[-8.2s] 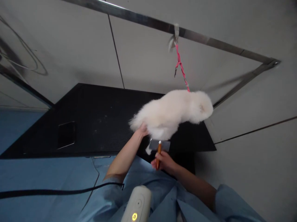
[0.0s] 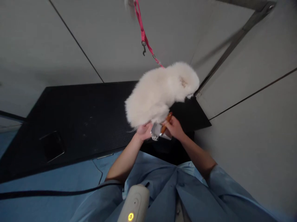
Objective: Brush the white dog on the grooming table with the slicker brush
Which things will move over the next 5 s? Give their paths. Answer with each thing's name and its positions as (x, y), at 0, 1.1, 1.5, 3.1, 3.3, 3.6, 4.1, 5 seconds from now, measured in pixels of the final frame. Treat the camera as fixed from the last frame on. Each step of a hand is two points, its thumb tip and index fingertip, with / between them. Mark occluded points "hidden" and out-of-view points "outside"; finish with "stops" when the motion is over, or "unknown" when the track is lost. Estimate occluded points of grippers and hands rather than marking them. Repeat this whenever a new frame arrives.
slicker brush with wooden handle: (163, 129) (171, 122) (170, 122) hidden hidden (163, 124) (165, 123) (164, 98)
fluffy white dog: (159, 93) (158, 95) (159, 94) (157, 86) (157, 86) (157, 86) (157, 86) (151, 90)
pink grooming leash: (145, 38) (145, 38) (145, 38) (145, 38) (145, 38) (145, 38) (145, 38) (144, 49)
clump of white fur: hidden hidden hidden (166, 127) (163, 127) (159, 128) (147, 122) (117, 119)
left hand: (151, 120)/(161, 120) (162, 137)/(160, 141) (160, 136)/(158, 140) (166, 131)/(166, 128) (163, 127)/(164, 129) (163, 130)/(162, 127) (150, 119)/(149, 119) (150, 93)/(150, 93)

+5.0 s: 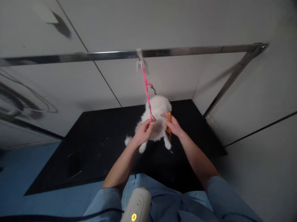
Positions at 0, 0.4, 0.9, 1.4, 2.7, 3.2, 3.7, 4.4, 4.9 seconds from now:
slicker brush with wooden handle: (169, 125) (170, 139) (186, 158) (160, 144) hidden (163, 139) (159, 137) (167, 142) (152, 142)
fluffy white dog: (156, 118) (147, 123) (153, 126) (154, 127) (148, 134) stops
pink grooming leash: (148, 94) (146, 103) (146, 95) stops
left hand: (154, 125)/(155, 122) (140, 121)/(140, 124) (163, 134)/(160, 132) (149, 139)/(148, 139) (160, 153)/(158, 147) (151, 165)/(152, 163) (147, 168)/(148, 160) (156, 157)/(157, 157) (140, 167)/(142, 173)
right hand: (164, 123)/(165, 120) (161, 129)/(163, 129) (184, 150)/(185, 152) (162, 130)/(164, 127) unknown

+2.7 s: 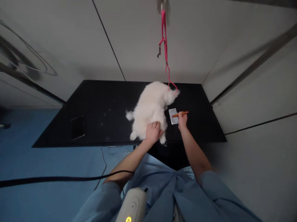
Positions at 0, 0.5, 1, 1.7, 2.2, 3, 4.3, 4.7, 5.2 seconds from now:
slicker brush with wooden handle: hidden (167, 117) (163, 115) (170, 121) (155, 118) (163, 116) (160, 115) (166, 112) (158, 116)
left hand: (161, 130)/(160, 124) (150, 139)/(151, 138) (147, 142)/(148, 136) (156, 133)/(158, 133) (141, 139)/(141, 145) (137, 131)/(141, 135) (133, 128)/(136, 132) stops

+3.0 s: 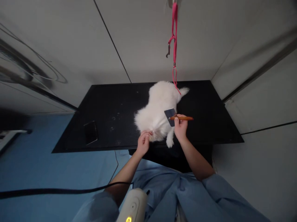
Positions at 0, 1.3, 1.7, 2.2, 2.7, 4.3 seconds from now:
slicker brush with wooden handle: (174, 117) (170, 117) (177, 113) (168, 118) (159, 127) (163, 135)
left hand: (148, 135)/(152, 138) (144, 132)/(146, 135) stops
right hand: (170, 121)/(171, 120) (171, 119)/(171, 118) (173, 117)/(174, 117) (169, 119)/(170, 118) (165, 121)/(166, 121) (169, 128)/(170, 127)

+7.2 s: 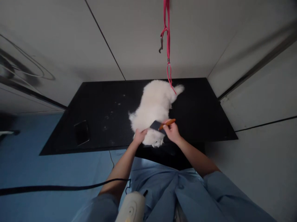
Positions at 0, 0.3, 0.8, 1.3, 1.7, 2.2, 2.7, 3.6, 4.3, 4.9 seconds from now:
slicker brush with wooden handle: (161, 126) (160, 133) (161, 130) (160, 129) (168, 127) (162, 131) (167, 129) (160, 126) (157, 150) (155, 141)
left hand: (149, 129)/(149, 128) (150, 129)/(149, 129) (153, 135)/(151, 135) (153, 132)/(152, 135) (152, 137)/(153, 135) (144, 129)/(145, 126) (150, 128)/(147, 135) (161, 109)/(157, 99) (159, 107)/(158, 102) (160, 102)/(158, 105)
right hand: (164, 124)/(164, 123) (166, 126)/(167, 125) (166, 123)/(166, 123) (165, 123)/(165, 123) (169, 124)/(169, 126) (169, 123)/(169, 124) (170, 122)/(171, 122) (153, 141)/(158, 141) (159, 148)/(162, 148) (154, 143)/(156, 144)

